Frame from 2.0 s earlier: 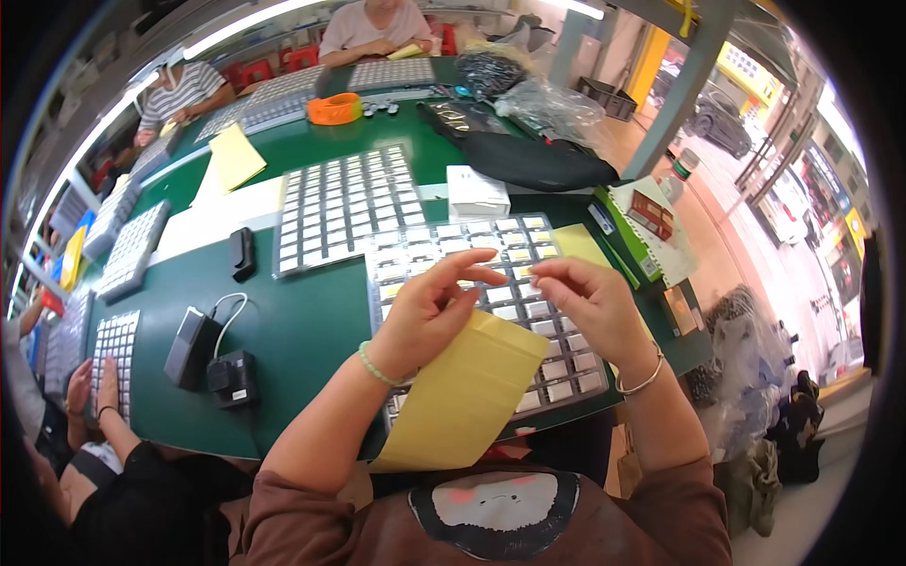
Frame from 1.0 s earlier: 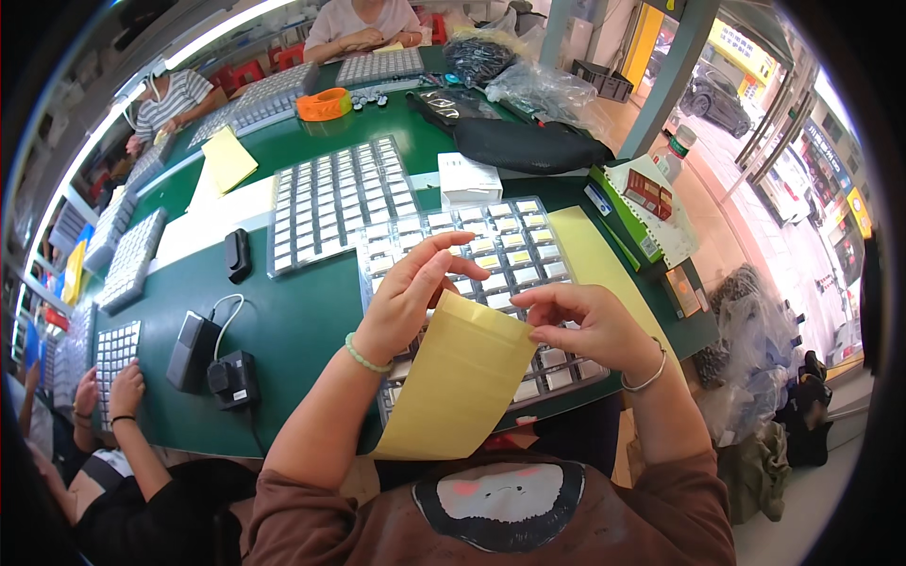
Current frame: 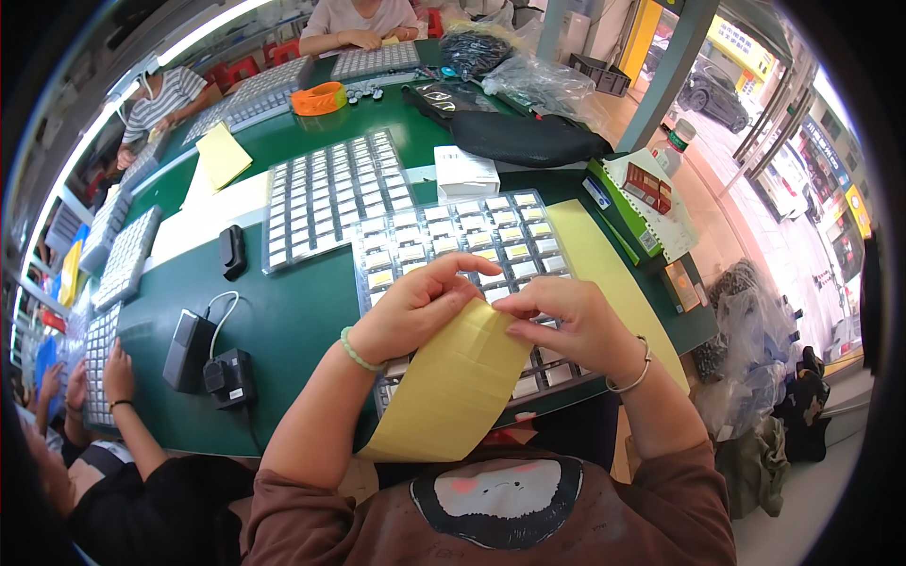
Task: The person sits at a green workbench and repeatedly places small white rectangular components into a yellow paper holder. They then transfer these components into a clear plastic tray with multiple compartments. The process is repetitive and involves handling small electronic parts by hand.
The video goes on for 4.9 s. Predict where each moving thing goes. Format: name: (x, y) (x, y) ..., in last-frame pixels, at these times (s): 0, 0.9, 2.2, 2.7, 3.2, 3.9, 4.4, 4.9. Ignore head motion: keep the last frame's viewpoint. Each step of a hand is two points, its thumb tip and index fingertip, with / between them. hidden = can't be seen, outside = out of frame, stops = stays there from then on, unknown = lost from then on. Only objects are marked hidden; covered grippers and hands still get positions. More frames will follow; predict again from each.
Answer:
yellow sticker backing sheet: (447, 385) (454, 388) (484, 366) (489, 365) (493, 362) (494, 363) (497, 363) (499, 353)
left hand: (468, 295)/(491, 270) (482, 310)/(495, 292) (504, 271)/(526, 244) (508, 271)/(531, 250) (502, 263)/(531, 244) (504, 265)/(534, 240) (508, 267)/(538, 239) (505, 256)/(541, 206)
right hand: (516, 333)/(500, 307) (513, 330)/(515, 314) (545, 236)/(547, 239) (547, 236)/(549, 240) (544, 237)/(545, 238) (542, 239)/(544, 241) (544, 238)/(555, 221) (549, 237)/(552, 230)

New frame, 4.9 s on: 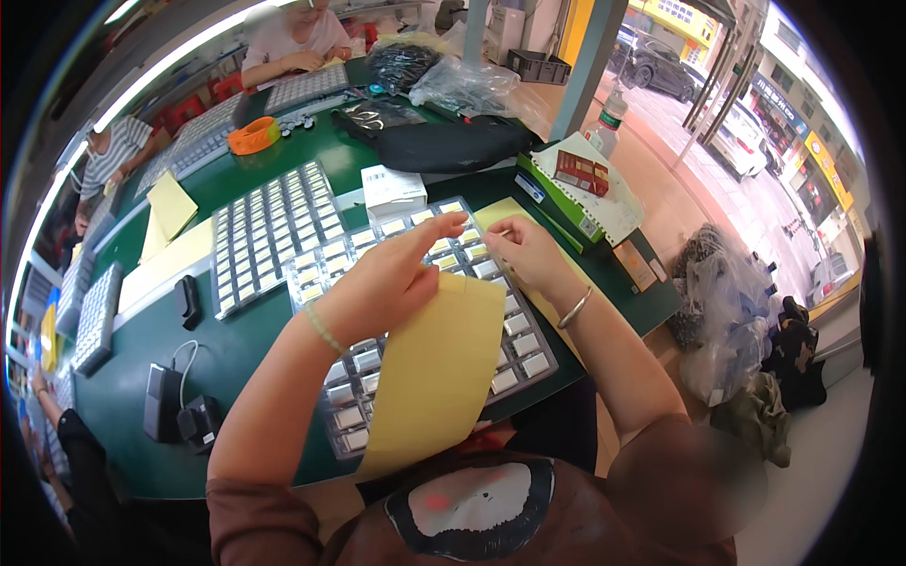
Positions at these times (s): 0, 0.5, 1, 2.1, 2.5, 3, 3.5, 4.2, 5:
yellow sticker backing sheet: (437, 369) (393, 414) (398, 418) (392, 416) (404, 453) (399, 455) (392, 463) (384, 475) (380, 477)
left hand: (427, 272)/(457, 215) (381, 354)/(414, 311) (389, 359)/(421, 326) (373, 360)/(402, 342) (369, 426)/(394, 389) (372, 440)/(362, 391) (387, 449)/(382, 407) (378, 466)/(377, 410) (373, 466)/(367, 409)
right hand: (482, 241)/(485, 234) (481, 255)/(481, 244) (489, 246)/(490, 238) (502, 262)/(480, 257) (454, 460)/(418, 406) (438, 424)/(417, 382) (443, 425)/(417, 401) (438, 445)/(405, 427) (414, 434)/(398, 432)

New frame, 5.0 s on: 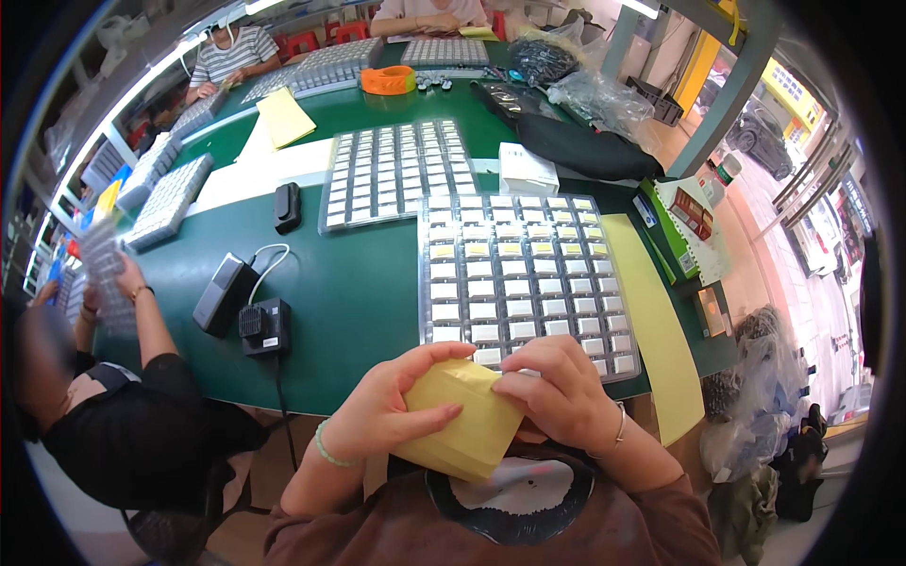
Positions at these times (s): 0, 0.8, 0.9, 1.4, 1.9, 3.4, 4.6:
yellow sticker backing sheet: (463, 424) (408, 376) (408, 376) (416, 372) (419, 372) (428, 386) (442, 377)
small yellow sticker: hidden hidden hidden hidden hidden (467, 335) (475, 256)
left hand: (460, 411)/(471, 355) (416, 315)/(425, 254) (419, 317)/(420, 248) (423, 320)/(413, 244) (422, 317)/(429, 262) (445, 327)/(455, 317) (452, 311)/(461, 256)
right hand: (509, 391)/(504, 383) (454, 259)/(457, 264) (452, 260)/(456, 266) (453, 263)/(456, 268) (453, 257)/(456, 260) (496, 358)/(483, 337) (485, 257)/(486, 261)

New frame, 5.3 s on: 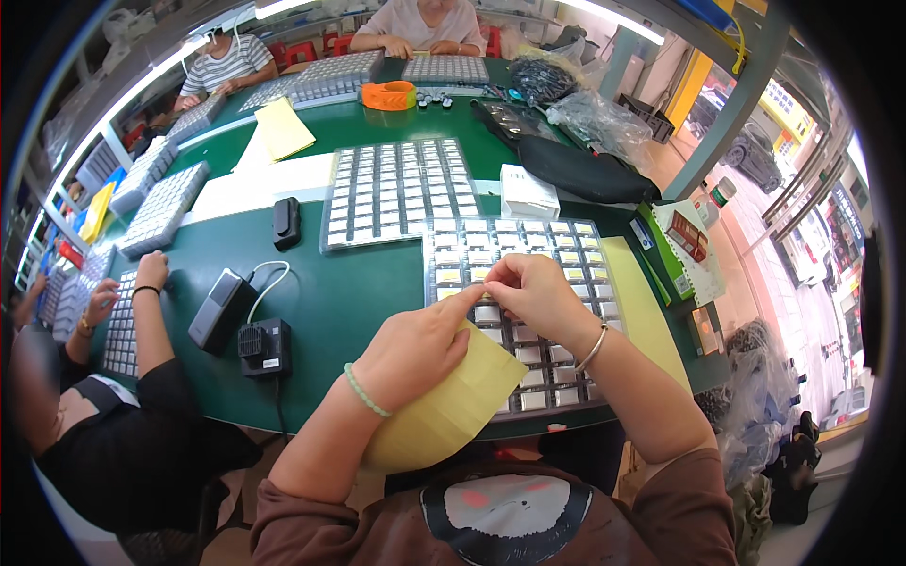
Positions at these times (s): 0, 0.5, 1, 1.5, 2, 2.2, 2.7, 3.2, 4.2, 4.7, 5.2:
yellow sticker backing sheet: (453, 399) (446, 405) (454, 407) (466, 445) (456, 451) (460, 459) (465, 464) (453, 456) (467, 407) (476, 397) (476, 402)
small yellow sticker: hidden hidden hidden hidden hidden hidden hidden (509, 431) (559, 300) (515, 290) (514, 292)
left hand: (460, 336)/(475, 290) (462, 330)/(475, 288) (473, 327)/(487, 281) (497, 394)/(503, 354) (513, 424)/(497, 405) (513, 429)/(507, 413) (515, 432)/(538, 415) (506, 424)/(528, 393) (485, 341)/(488, 324) (491, 315)/(505, 282) (489, 317)/(501, 275)
right hand: (488, 288)/(491, 290) (504, 292)/(497, 281) (527, 312)/(516, 295) (540, 415)/(533, 397) (540, 417)/(527, 407) (545, 424)/(533, 412) (546, 451)/(532, 434) (537, 435)/(527, 425) (570, 303)/(570, 302) (533, 283)/(533, 287) (524, 286)/(527, 290)

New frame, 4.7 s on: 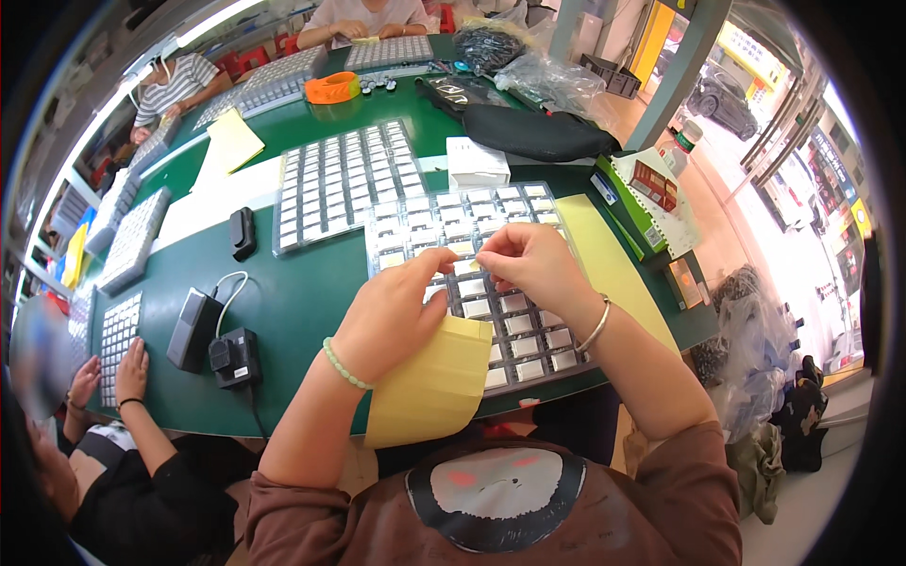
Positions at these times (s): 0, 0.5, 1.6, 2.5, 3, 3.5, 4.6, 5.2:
yellow sticker backing sheet: (436, 382) (438, 386) (439, 389) (440, 395) (425, 412) (430, 406) (464, 374) (477, 376)
small yellow sticker: hidden hidden hidden (476, 343) (473, 381) (485, 381) (533, 249) (497, 243)
left hand: (440, 295)/(451, 260) (439, 298)/(447, 253) (439, 297)/(457, 260) (464, 326)/(479, 298) (479, 366)/(498, 330) (495, 371)/(518, 334) (474, 307)/(481, 281) (476, 302)/(483, 242)
right hand: (483, 256)/(486, 260) (476, 260)/(481, 263) (487, 263)/(488, 264) (502, 345)/(480, 323) (514, 373)/(497, 359) (529, 377)/(519, 366) (539, 254)/(533, 251) (509, 248)/(509, 256)

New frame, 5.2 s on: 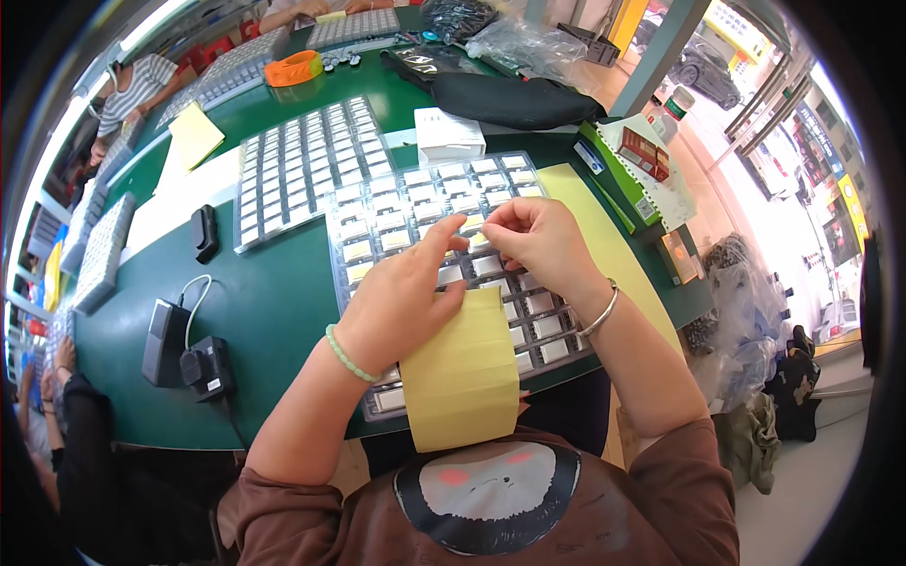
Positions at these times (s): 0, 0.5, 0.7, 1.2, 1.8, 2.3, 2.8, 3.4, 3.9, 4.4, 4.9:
yellow sticker backing sheet: (460, 371) (461, 372) (462, 372) (462, 372) (481, 336) (495, 341) (478, 361) (490, 339) (487, 362) (501, 348) (501, 352)
small yellow sticker: hidden hidden hidden hidden hidden hidden hidden (533, 252) (518, 229) (509, 233) (507, 237)
left hand: (454, 289)/(458, 221) (454, 290)/(456, 217) (454, 289)/(459, 218) (455, 287)/(466, 235) (462, 279)/(466, 215) (480, 304)/(480, 255) (480, 290)/(479, 269) (451, 270)/(469, 269) (467, 296)/(479, 273) (477, 290)/(503, 254) (476, 297)/(502, 261)
right hand: (487, 227)/(487, 235) (485, 232)/(485, 239) (485, 234)/(486, 240) (497, 235)/(494, 226) (519, 281)/(511, 251) (548, 294)/(546, 268) (488, 275)/(481, 249) (535, 249)/(535, 235) (525, 225)/(527, 232) (519, 228)/(521, 230) (517, 231)/(521, 234)

